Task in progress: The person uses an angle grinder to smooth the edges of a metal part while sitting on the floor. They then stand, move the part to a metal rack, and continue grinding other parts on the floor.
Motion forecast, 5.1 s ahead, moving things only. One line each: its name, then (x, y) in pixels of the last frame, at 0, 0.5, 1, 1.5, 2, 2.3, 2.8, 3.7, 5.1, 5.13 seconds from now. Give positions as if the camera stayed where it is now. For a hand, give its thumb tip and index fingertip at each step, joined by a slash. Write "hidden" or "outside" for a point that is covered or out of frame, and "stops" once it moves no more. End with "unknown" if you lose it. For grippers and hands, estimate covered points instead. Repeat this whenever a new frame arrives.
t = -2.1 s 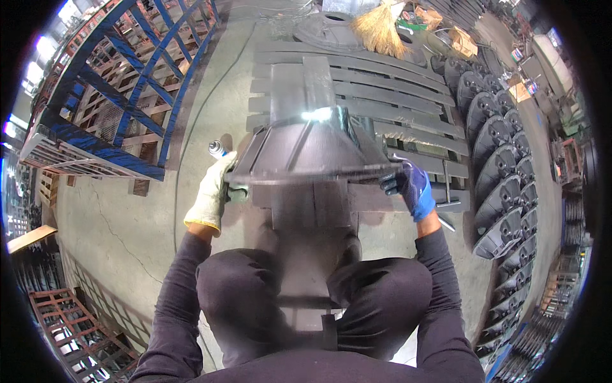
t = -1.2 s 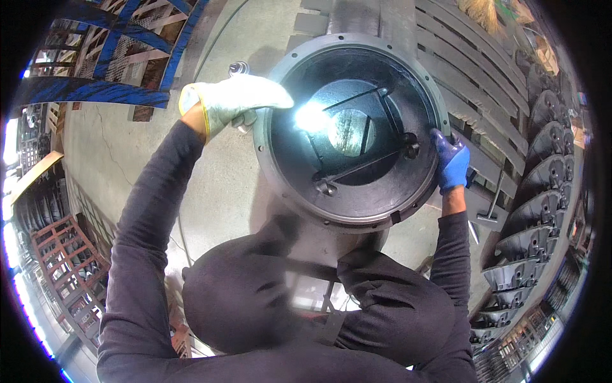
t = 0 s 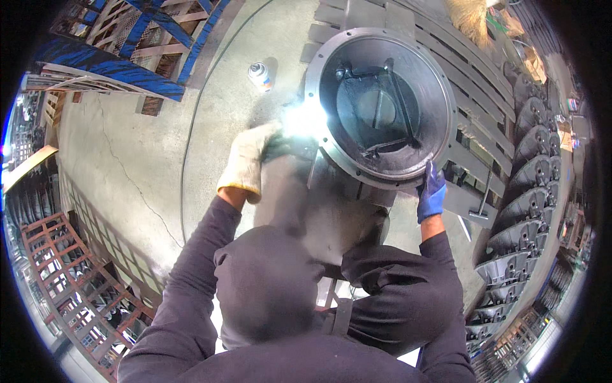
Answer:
dark metal bell housing: (379, 108) (382, 108) (382, 109) (377, 109) (376, 112) (369, 119) (366, 116) (369, 109) (374, 98) (374, 98)
angle grinder: hidden hidden hidden hidden hidden hidden hidden (428, 267) (430, 206) (429, 203)
left hand: (275, 124)/(283, 129) (315, 122)/(322, 116) (316, 153)/(318, 132) (289, 97)/(293, 86) (301, 83)/(317, 63) (298, 96)/(304, 91) (308, 131)/(310, 137) (314, 134)/(318, 144) (435, 332)/(442, 319) (433, 323)/(441, 307)
right hand: (426, 170)/(428, 157) (431, 168)/(427, 160) (431, 168)/(427, 163) (429, 177)/(428, 166) (426, 177)/(425, 171) (435, 165)/(432, 151) (437, 217)/(439, 206) (417, 298)/(416, 295) (408, 295)/(417, 282) (406, 292)/(413, 279)

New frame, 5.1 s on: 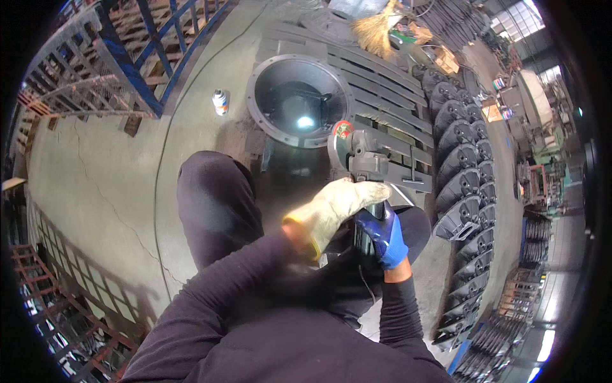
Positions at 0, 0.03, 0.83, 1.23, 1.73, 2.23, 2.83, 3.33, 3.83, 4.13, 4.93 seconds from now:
dark metal bell housing: (299, 101) (299, 101) (299, 101) (299, 101) (299, 101) (299, 101) (299, 101) (299, 101) (299, 101) (299, 101) (295, 114)
angle grinder: (363, 177) (362, 175) (334, 189) (330, 186) (329, 182) (325, 179) (344, 171) (454, 219) (412, 261) (385, 275) (384, 272)
left hand: (384, 199)/(388, 200) (379, 197)/(383, 195) (325, 193)/(327, 181) (318, 192)/(322, 180) (318, 189)/(322, 178) (319, 187)/(325, 177) (343, 184)/(354, 173) (452, 232)/(464, 233) (298, 112)/(296, 103) (190, 71)/(194, 71) (258, 176)/(265, 175)
right hand: (361, 220)/(364, 207) (358, 218)/(360, 206) (343, 198)/(324, 195) (339, 196)/(319, 192) (339, 193)/(319, 191) (338, 194)/(318, 190) (356, 204)/(343, 201) (460, 249)/(444, 230) (405, 259)/(404, 261) (366, 278)/(372, 282) (313, 68)/(321, 59)

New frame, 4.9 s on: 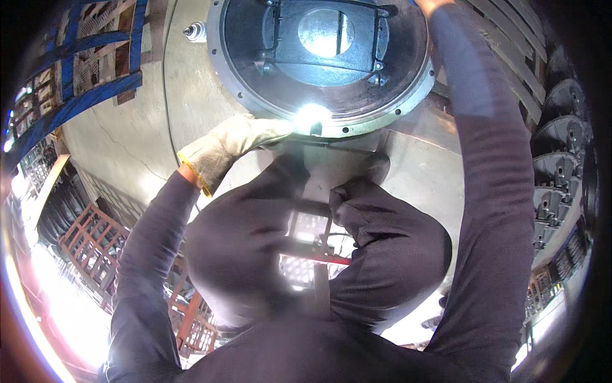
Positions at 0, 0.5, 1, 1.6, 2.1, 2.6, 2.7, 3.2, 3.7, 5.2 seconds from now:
dark metal bell housing: (321, 48) (337, 73) (355, 134) (434, 151) (503, 135) (482, 120) (493, 122) (504, 132) (512, 141) (509, 147)
metal T-handle tool: (501, 149) (501, 149) (501, 149) (501, 149) (501, 149) (480, 144) (484, 154) (507, 212) (486, 220) (436, 190)
left hand: (271, 140)/(285, 129) (273, 137)/(278, 132) (275, 140)/(268, 136) (357, 116)/(360, 116) (471, 108)/(467, 100) (458, 65)/(452, 68) (470, 70)/(469, 72) (454, 104)/(470, 87) (478, 120)/(480, 113) (468, 134)/(478, 126)
right hand: outside (418, 62)/(436, 56) (414, 167)/(423, 160) (476, 168)/(472, 169) (494, 158)/(487, 153) (474, 153)/(474, 156) (478, 159)/(477, 160) (508, 241)/(501, 217) (470, 245)/(489, 199) (447, 200)/(447, 200)

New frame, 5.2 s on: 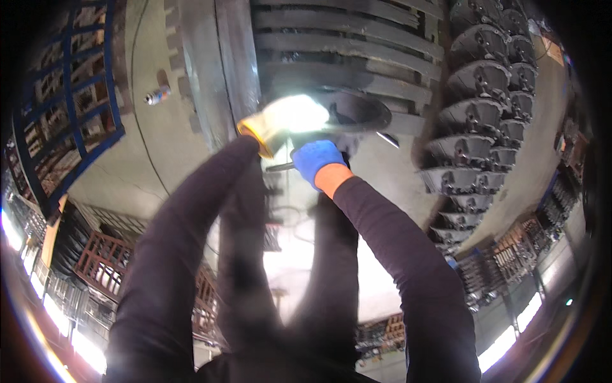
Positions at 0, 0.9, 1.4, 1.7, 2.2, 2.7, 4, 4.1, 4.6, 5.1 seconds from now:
dark metal bell housing: (342, 120) (341, 114) (333, 119) (329, 116) (326, 116) (334, 114) (312, 111) (311, 112) (358, 112) (345, 111)
metal T-handle tool: (292, 163) (330, 160) (288, 155) (286, 145) (290, 130) (266, 213) (294, 164) (294, 166) (304, 178) (365, 155)
left hand: (309, 122)/(323, 112) (315, 108)/(321, 100) (303, 98)/(305, 96) (295, 91)/(296, 90) (298, 90)/(296, 90) (307, 104)/(307, 93) (254, 101)/(273, 91) (257, 105)/(271, 101) (345, 116)/(345, 105) (340, 106)/(331, 95)
right hand: (307, 167)/(310, 167) (304, 171)/(303, 164) (286, 168)/(284, 167) (274, 161)/(271, 154) (275, 129)/(272, 129) (292, 220)/(291, 216) (289, 177)/(294, 173) (291, 180)/(294, 176) (301, 194)/(300, 188) (374, 177)/(356, 160)

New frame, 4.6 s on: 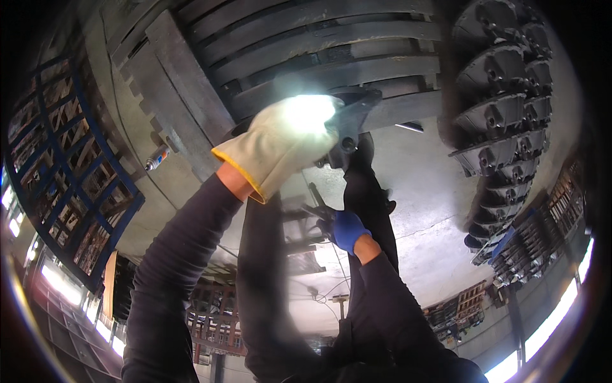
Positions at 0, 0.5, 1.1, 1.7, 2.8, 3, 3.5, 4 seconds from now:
dark metal bell housing: (342, 126) (330, 127) (319, 131) (325, 123) (325, 124) (328, 127) stops
metal T-handle tool: (318, 206) (366, 178) (352, 184) (379, 146) (350, 146) (357, 166) (427, 132) (398, 97)
left hand: (327, 139)/(325, 123) (320, 125)/(308, 112) (305, 148)/(289, 144) (302, 139)/(288, 134) (305, 146)/(289, 139) (307, 150)/(287, 144) (300, 145)/(274, 141) (306, 161)/(292, 152)
right hand: (319, 224)/(318, 216) (380, 207)/(361, 182) (366, 195)/(367, 187) (346, 167)/(343, 158) (336, 149)/(335, 148) (344, 169)/(337, 167) (427, 138)/(417, 130) (394, 111)/(387, 106)

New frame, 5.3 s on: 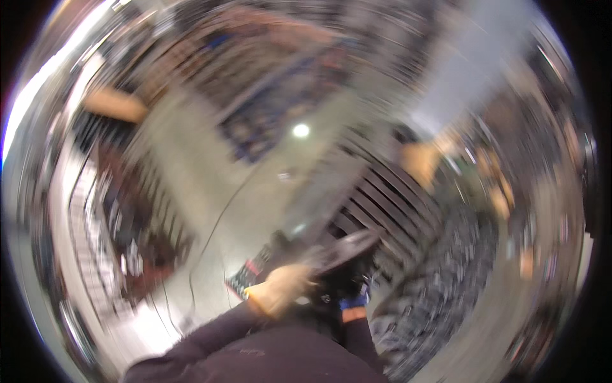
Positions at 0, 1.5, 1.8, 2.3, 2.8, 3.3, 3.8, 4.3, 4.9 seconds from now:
dark metal bell housing: (339, 268) (132, 226) (115, 233) (98, 229) (98, 225) (97, 235) (126, 237) stops
left hand: (302, 280)/(311, 277) (124, 241)/(133, 245) (109, 246)/(116, 247) (93, 235)/(98, 237) (89, 234)/(92, 236) (88, 249)/(93, 245) (94, 256)/(100, 256) (98, 258)/(104, 258) (112, 264)/(116, 268)
right hand: (347, 276)/(346, 265) (152, 217)/(146, 219) (127, 225)/(127, 230) (97, 216)/(101, 229) (101, 215)/(109, 223) (99, 219)/(104, 224) (137, 213)/(139, 215) (137, 219)/(141, 221) (130, 214)/(132, 218)

